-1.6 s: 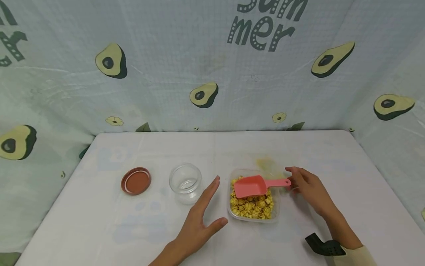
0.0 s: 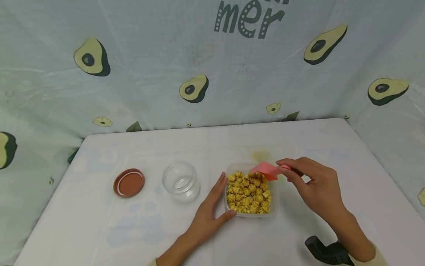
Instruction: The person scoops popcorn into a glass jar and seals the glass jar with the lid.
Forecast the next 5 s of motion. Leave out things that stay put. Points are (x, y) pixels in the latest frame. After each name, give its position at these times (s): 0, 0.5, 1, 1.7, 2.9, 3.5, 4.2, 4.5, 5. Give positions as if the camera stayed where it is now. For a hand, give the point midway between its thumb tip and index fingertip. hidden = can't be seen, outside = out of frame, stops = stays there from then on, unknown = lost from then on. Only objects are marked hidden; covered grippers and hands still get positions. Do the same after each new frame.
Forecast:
pink plastic scoop: (268, 171) (265, 171) (265, 175) (261, 179) (257, 185) stops
right hand: (278, 168) (276, 165) (280, 161) (279, 164) (271, 174) (275, 173) (274, 173) stops

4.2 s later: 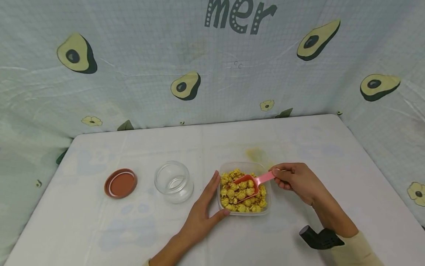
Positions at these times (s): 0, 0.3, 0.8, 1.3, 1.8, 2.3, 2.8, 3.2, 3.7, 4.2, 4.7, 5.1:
pink plastic scoop: (252, 184) (250, 184) (250, 185) (250, 185) (251, 182) (254, 178) (253, 176) (242, 170) (218, 163) (200, 156) (192, 157) (192, 156)
right hand: (267, 171) (266, 172) (265, 173) (265, 173) (272, 170) (277, 166) (277, 164) (268, 159) (244, 150) (227, 141) (216, 137) (213, 134)

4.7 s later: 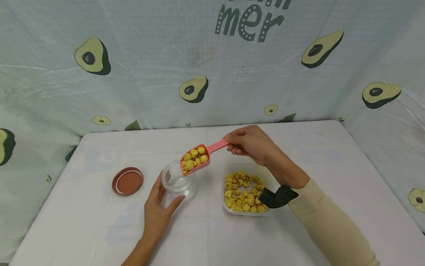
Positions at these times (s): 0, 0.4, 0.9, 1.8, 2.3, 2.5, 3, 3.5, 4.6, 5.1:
pink plastic scoop: (200, 157) (200, 156) (200, 155) (202, 155) (223, 156) (236, 158) (256, 165) (260, 170) (266, 177) (262, 182)
left hand: (171, 184) (171, 184) (171, 184) (170, 184) (168, 185) (159, 185) (164, 198) (211, 201) (232, 195) (231, 194)
right hand: (223, 138) (221, 136) (219, 133) (222, 133) (243, 138) (253, 144) (271, 154) (269, 169) (276, 162) (278, 166)

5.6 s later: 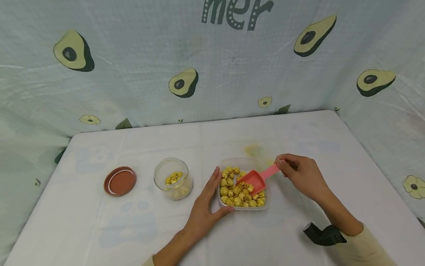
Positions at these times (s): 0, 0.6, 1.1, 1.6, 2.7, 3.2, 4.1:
pink plastic scoop: (256, 180) (250, 183) (246, 186) (246, 186) (246, 191) stops
right hand: (273, 164) (269, 171) (266, 178) stops

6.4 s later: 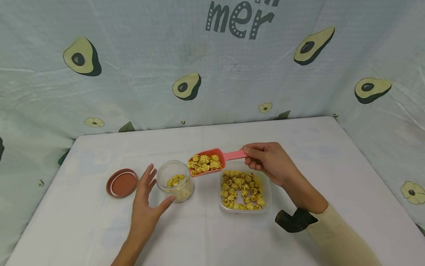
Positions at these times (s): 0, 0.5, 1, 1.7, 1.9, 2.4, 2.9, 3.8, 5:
pink plastic scoop: (212, 160) (199, 158) (195, 160) (194, 159) (193, 159) (190, 158) (193, 160) (252, 170) (256, 172)
left hand: (162, 181) (165, 184) (165, 185) (164, 185) (164, 185) (164, 185) (164, 185) (163, 194) unknown
right hand: (240, 150) (226, 145) (218, 144) (212, 139) (210, 139) (203, 138) (211, 140) (264, 161) (271, 160)

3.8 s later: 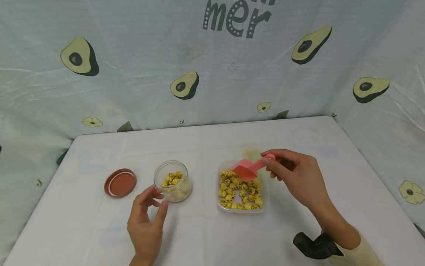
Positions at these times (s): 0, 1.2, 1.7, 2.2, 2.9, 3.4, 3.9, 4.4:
pink plastic scoop: (249, 168) (254, 171) (248, 178) (247, 183) (246, 189) (245, 190) (244, 189) (243, 186)
right hand: (261, 159) (268, 159) (264, 161) (261, 166) (260, 172) (259, 173) (260, 171) (263, 170)

